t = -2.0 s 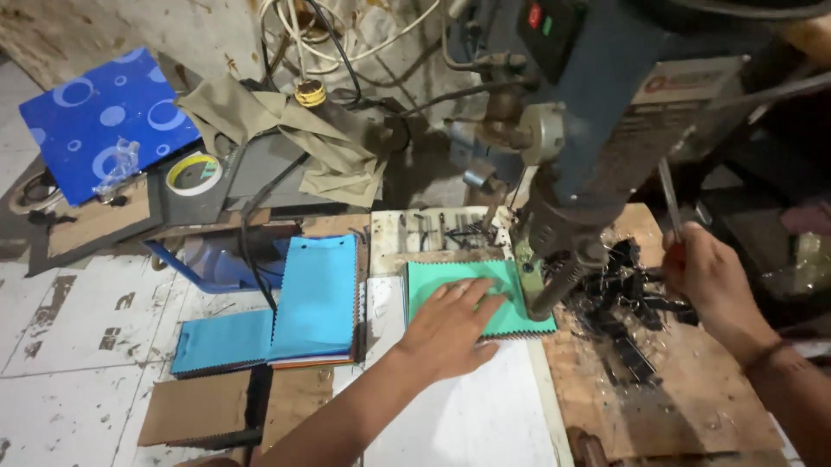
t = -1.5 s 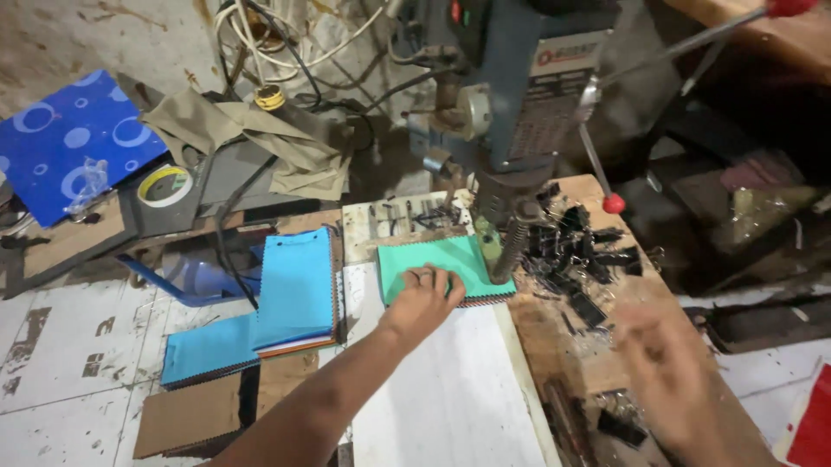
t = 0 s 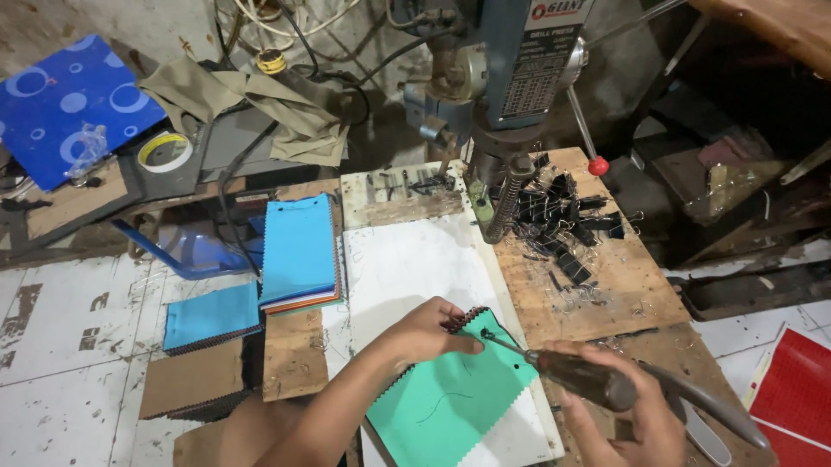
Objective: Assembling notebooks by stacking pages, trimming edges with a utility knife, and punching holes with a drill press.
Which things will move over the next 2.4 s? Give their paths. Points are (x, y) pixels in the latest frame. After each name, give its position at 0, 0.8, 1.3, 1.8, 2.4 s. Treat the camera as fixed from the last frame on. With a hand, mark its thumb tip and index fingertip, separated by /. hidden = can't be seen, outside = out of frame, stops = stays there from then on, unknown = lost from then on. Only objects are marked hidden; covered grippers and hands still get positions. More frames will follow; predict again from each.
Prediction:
swatch book with green and blue faces: (452, 393) (453, 391) (458, 391) (455, 406) (430, 347)
screwdriver with brown handle: (565, 370) (571, 389) (589, 375) (561, 395) (561, 395)
left hand: (484, 345)/(464, 324) (474, 331)/(456, 312) (471, 335)/(454, 309) (453, 396)/(445, 338) (428, 437)/(418, 396)
right hand: (563, 396)/(585, 350) (583, 399)/(560, 370) (571, 431)/(564, 415) (482, 356)/(480, 319) (491, 301)/(469, 270)

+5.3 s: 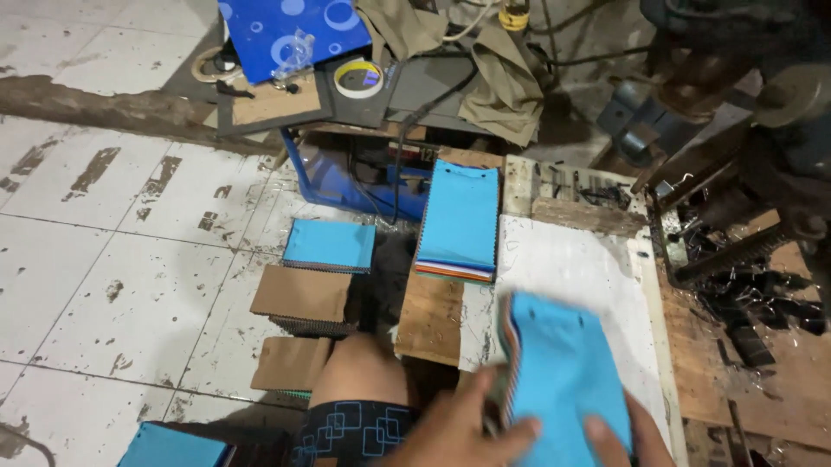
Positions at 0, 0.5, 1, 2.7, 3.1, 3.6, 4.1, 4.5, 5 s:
swatch book with green and blue faces: (565, 383) (456, 210) stops
brown-topped swatch bundle: (303, 293) (303, 293) (303, 293) (303, 293) (313, 297) (317, 294) (281, 286) (297, 296) (530, 409)
left hand: (539, 417)/(517, 368) (433, 212)/(417, 205) (437, 208)/(424, 202) (300, 265)/(283, 256) (283, 291)/(267, 285) (282, 295)/(264, 284) (263, 311)/(286, 312) (287, 328)/(274, 310) unknown
right hand: (548, 356)/(566, 320) (473, 211)/(500, 210) (475, 214)/(502, 211) (426, 339)/(403, 333) (331, 288)/(345, 273) (345, 297)/(356, 299) (301, 279)/(318, 282) (307, 286)/(322, 287) (564, 343)/(559, 346)

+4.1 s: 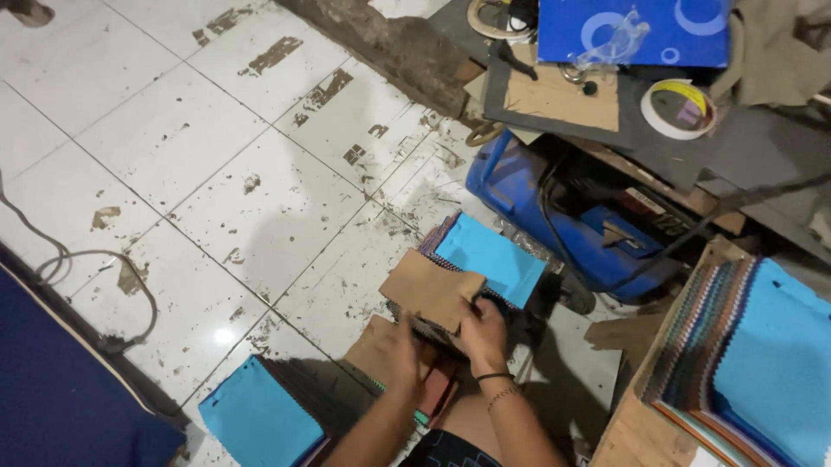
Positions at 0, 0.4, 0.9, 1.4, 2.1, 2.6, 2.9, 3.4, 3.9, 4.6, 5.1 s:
brown-topped swatch bundle: (432, 291) (463, 327) outside outside outside outside outside outside outside outside outside
left hand: (406, 310)/(421, 315) (420, 339)/(411, 308) unknown
right hand: (461, 298)/(469, 302) (500, 342)/(509, 346) outside outside outside outside outside outside outside outside outside

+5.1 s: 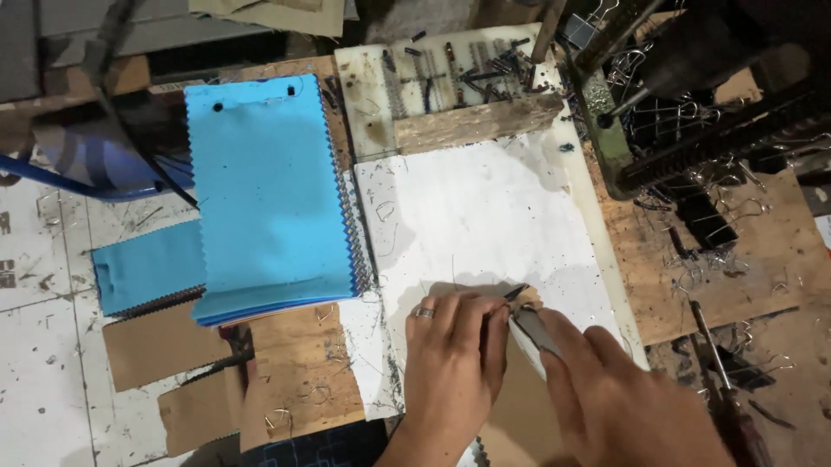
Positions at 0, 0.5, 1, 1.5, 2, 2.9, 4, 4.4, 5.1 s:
brown-topped swatch bundle: (522, 405) (515, 400) (510, 398) (526, 411) (522, 418) (537, 441) (528, 434) (525, 442) (513, 441)
grey and white plier-style staple remover: (536, 340) (513, 335) (503, 326) (552, 353) (548, 367) outside outside (564, 465) (546, 405)
left hand: (504, 311)/(500, 309) (502, 311)/(494, 307) (496, 307)/(495, 305) (503, 311)/(502, 315) (503, 312)/(497, 307) (501, 318)/(494, 319) (504, 324)/(503, 316) (502, 330)/(502, 323) (496, 329)/(500, 327)
right hand: (546, 371)/(540, 311) (552, 364)/(545, 313) (539, 370)/(530, 307) (544, 384)/(545, 322) (539, 357)/(534, 305) (558, 386)/(548, 328) (561, 378)/(540, 327) (555, 369)/(531, 332) (558, 380)/(561, 320)

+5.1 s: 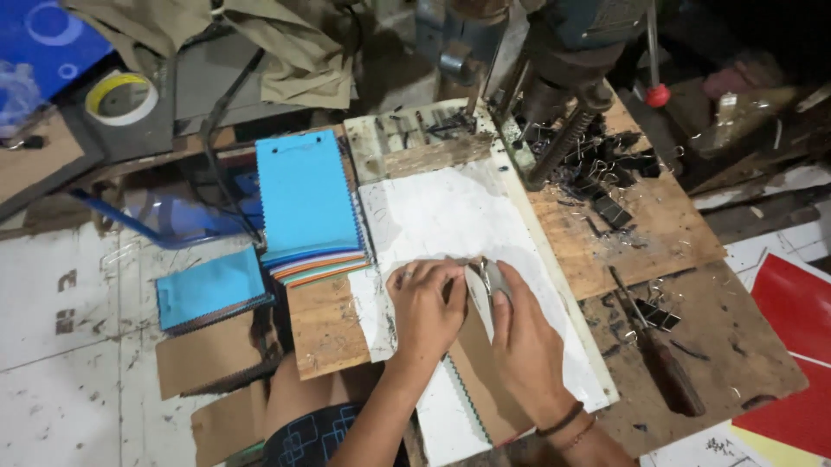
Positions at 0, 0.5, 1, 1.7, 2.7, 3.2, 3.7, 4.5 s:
brown-topped swatch bundle: (482, 357) (500, 348) (495, 348) (494, 338) (507, 302) stops
grey and white plier-style staple remover: (488, 301) (681, 281) (682, 308) stops
blue-topped swatch bundle: (212, 287) (212, 287) (212, 287) (212, 287) (212, 287) (212, 287) (219, 289) (193, 294)
left hand: (460, 274)/(464, 275) (467, 351)/(456, 322) (494, 445)/(495, 432) (484, 431)/(481, 419) (307, 445)/(306, 424) (176, 366)/(163, 364) (195, 307)/(183, 311) (202, 305)/(185, 307)
right hand: (500, 294)/(502, 263) (667, 284)/(675, 261) (560, 425)/(560, 405) (550, 422)/(550, 407) (328, 428)/(315, 417) (217, 310)/(208, 301) (221, 297)/(211, 295) (197, 299)/(172, 307)

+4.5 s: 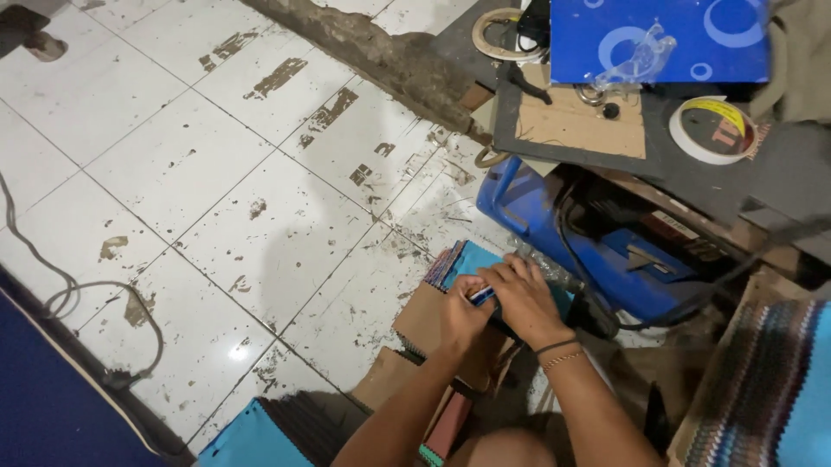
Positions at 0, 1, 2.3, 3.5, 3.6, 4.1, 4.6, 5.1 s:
blue-topped swatch bundle: (500, 282) outside outside outside outside outside outside outside
left hand: (493, 294)/(480, 281) outside/(598, 426) outside outside outside outside outside outside
right hand: (505, 294)/(482, 278) outside outside outside outside outside outside outside

